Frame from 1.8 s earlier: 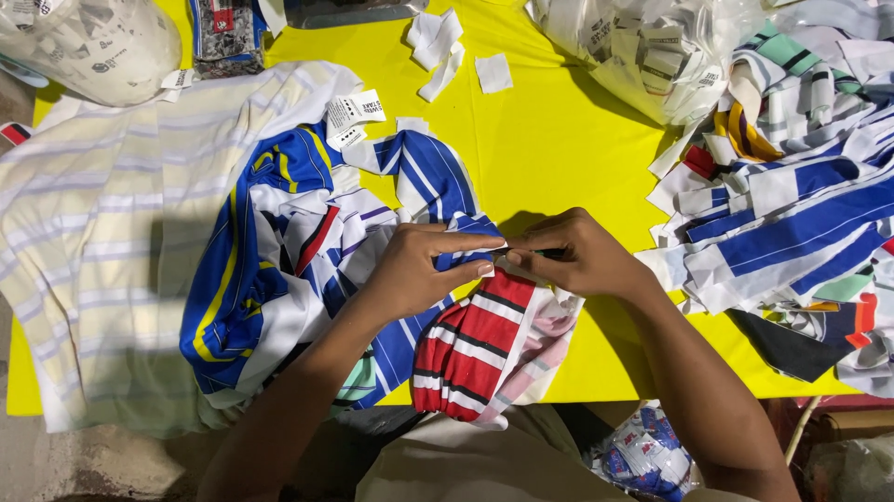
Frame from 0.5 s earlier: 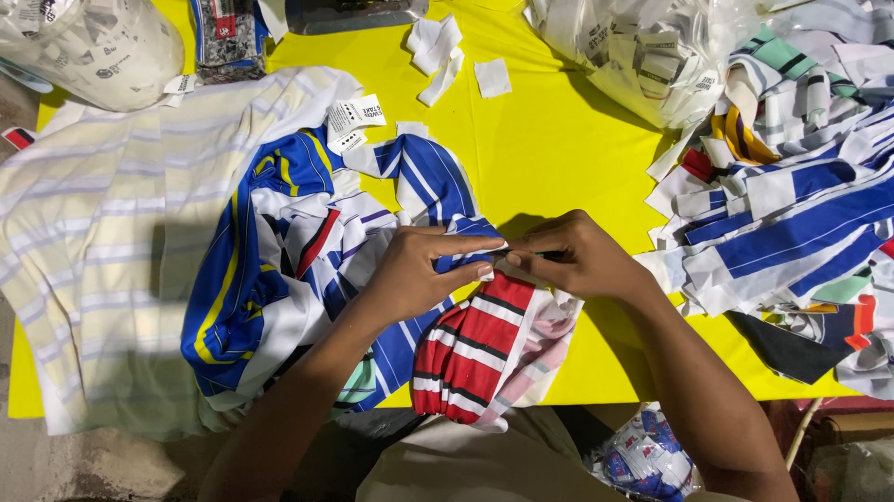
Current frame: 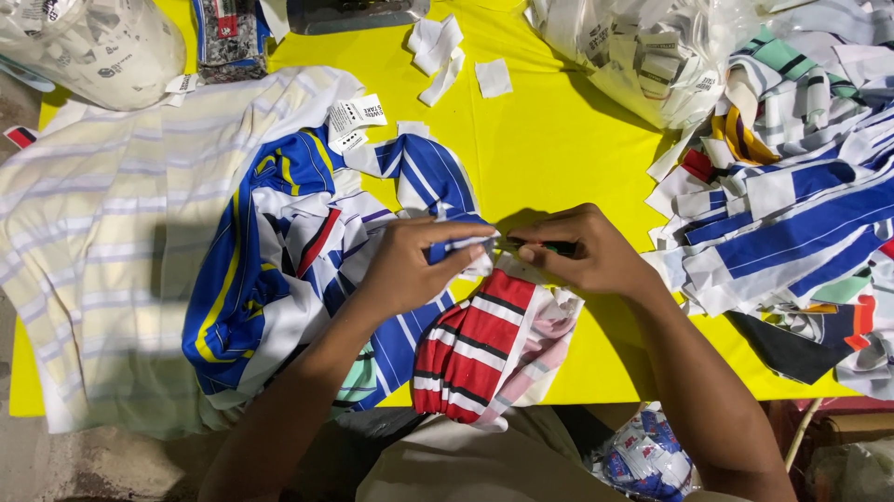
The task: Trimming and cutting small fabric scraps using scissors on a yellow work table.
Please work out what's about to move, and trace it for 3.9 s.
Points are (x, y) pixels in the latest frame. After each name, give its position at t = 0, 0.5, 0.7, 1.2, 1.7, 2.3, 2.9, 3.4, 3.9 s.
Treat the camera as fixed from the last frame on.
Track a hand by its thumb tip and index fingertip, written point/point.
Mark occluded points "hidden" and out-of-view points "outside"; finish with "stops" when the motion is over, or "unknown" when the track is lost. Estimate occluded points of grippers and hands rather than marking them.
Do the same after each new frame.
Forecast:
small thread snips: (542, 245) (529, 252) (533, 248) (551, 232) (552, 230) (551, 234) (549, 223) (547, 223) (554, 219)
blue and white striped fabric strip: (451, 216) (452, 233) (458, 234) (475, 244) (478, 247) (473, 241) (475, 238) stops
left hand: (479, 245)/(496, 226) (481, 287)/(497, 306) (474, 277)/(492, 288) (475, 246)/(478, 240) (466, 238)/(471, 223) (479, 264)/(499, 257) (475, 255)/(501, 258) (470, 253)/(499, 252) (477, 259)/(497, 261)
right hand: (520, 250)/(500, 243) (495, 271)/(470, 239) (498, 268)/(487, 258) (513, 256)/(522, 262) (514, 249)/(522, 265) (516, 252)/(519, 268) (516, 234)/(519, 249) (516, 230)/(509, 235) (522, 224)/(515, 226)

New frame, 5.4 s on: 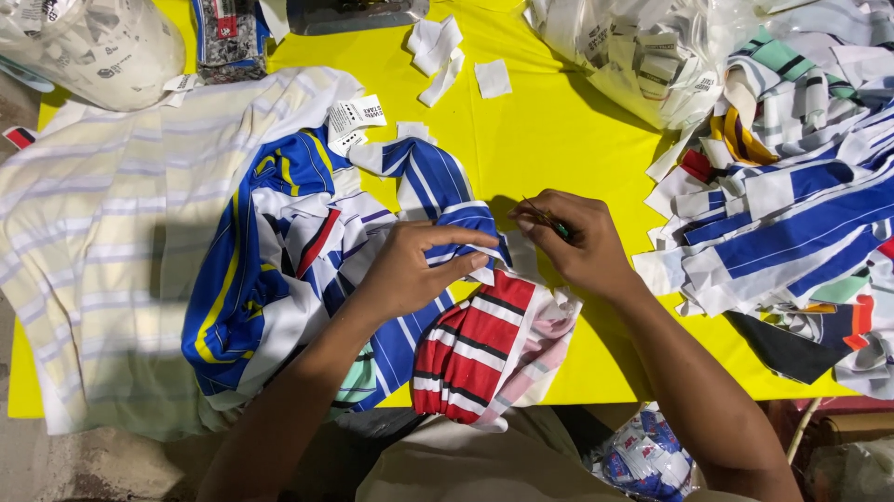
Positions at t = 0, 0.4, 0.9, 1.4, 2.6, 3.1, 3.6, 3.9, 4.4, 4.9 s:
small thread snips: (549, 222) (542, 239) (531, 247) stops
left hand: (481, 255)/(494, 243) (481, 246)/(492, 232) (480, 242)/(493, 217) (478, 241)/(490, 214) (483, 247)/(493, 218) stops
right hand: (520, 220)/(510, 220) (532, 243)/(505, 243) (516, 257)/(493, 242) (510, 245)/(489, 233) stops

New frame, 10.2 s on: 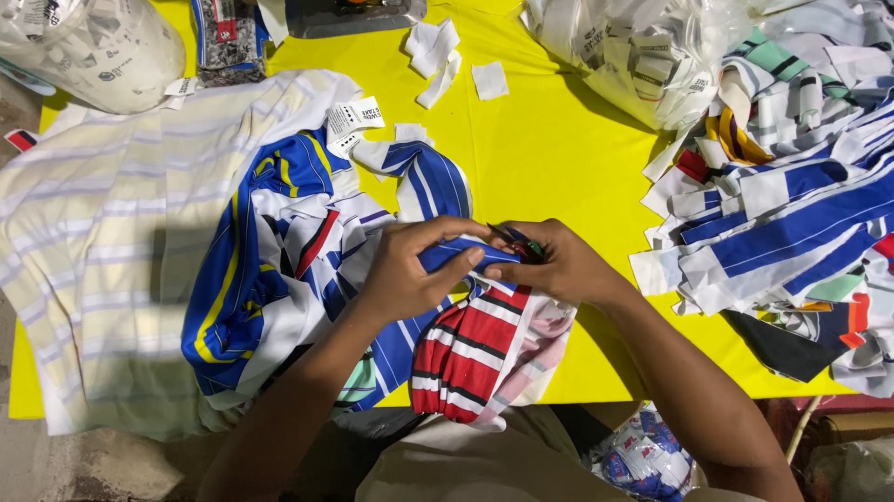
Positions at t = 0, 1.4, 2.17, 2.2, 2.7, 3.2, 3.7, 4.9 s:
small thread snips: (520, 241) (537, 220) (540, 220) (540, 220) (529, 252) (527, 253) (528, 252) (528, 245)
blue and white striped fabric strip: (454, 250) (470, 240) (460, 220) (455, 217) (445, 210) stops
left hand: (477, 253)/(488, 232) (450, 227)/(490, 210) (468, 238)/(484, 234) (467, 236)/(484, 231) (475, 249)/(480, 222) (475, 250)/(477, 241) (466, 243)/(481, 235) (481, 250)/(484, 229)
right hand: (490, 275)/(488, 265) (503, 236)/(499, 238) (510, 226)/(505, 203) (509, 226)/(504, 198) (518, 258)/(492, 250) (512, 261)/(494, 252) (513, 260)/(496, 251) (505, 240)/(485, 239)

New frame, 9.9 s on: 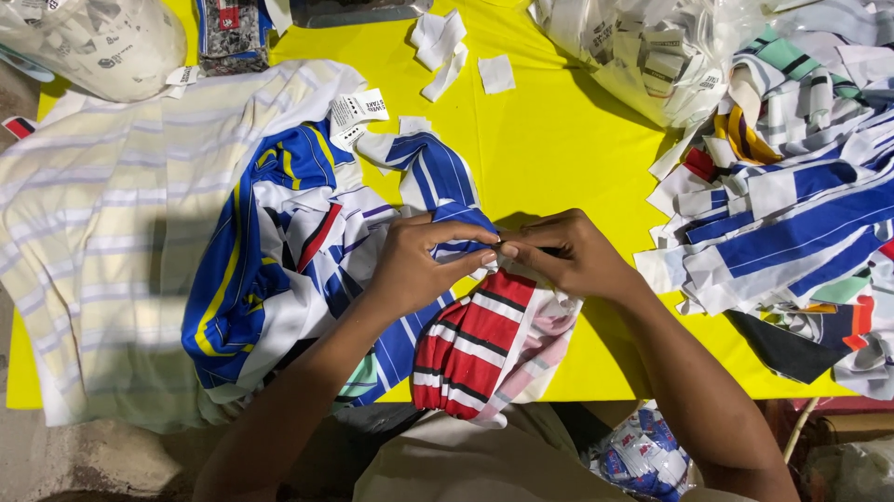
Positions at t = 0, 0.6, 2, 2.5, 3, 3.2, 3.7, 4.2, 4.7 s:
small thread snips: (534, 248) (535, 250) (537, 250) (536, 250) (550, 230) (535, 231) stops
blue and white striped fabric strip: (455, 215) (457, 217) (460, 218) (459, 217) (457, 226) (465, 242) (469, 246) (473, 248) (472, 238)
left hand: (490, 253)/(495, 237) (491, 257)/(498, 238) (493, 256)/(503, 234) (493, 257)/(502, 232) (468, 246)/(493, 210) (482, 265)/(505, 205) (478, 251)/(485, 217) (473, 247)/(455, 236) (483, 257)/(485, 253)
right hand: (511, 247)/(488, 251) (509, 250)/(484, 249) (506, 251)/(482, 244) (507, 251)/(482, 244) (522, 242)/(504, 223) (503, 258)/(480, 208) (505, 256)/(505, 245) (505, 261)/(506, 252) (504, 262)/(503, 255)

